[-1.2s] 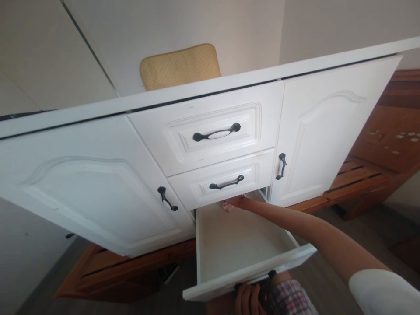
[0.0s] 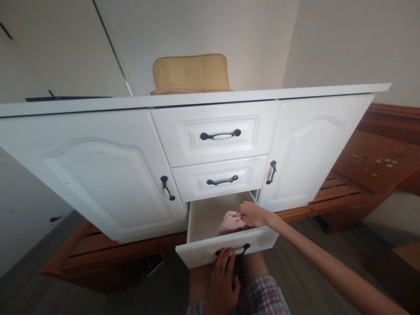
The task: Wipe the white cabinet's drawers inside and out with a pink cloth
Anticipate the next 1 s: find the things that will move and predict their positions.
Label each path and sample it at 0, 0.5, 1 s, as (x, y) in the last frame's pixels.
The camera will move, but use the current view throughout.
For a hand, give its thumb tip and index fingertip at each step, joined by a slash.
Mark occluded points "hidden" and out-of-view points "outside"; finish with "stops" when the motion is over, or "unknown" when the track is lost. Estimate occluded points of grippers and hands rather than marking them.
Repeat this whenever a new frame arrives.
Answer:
pink patterned cloth: (232, 221) (269, 240) (303, 259)
white drawer with black handle: (229, 247) (223, 215) (222, 208)
left hand: (229, 274)/(232, 253) (224, 238)/(226, 219) (223, 229)/(224, 209)

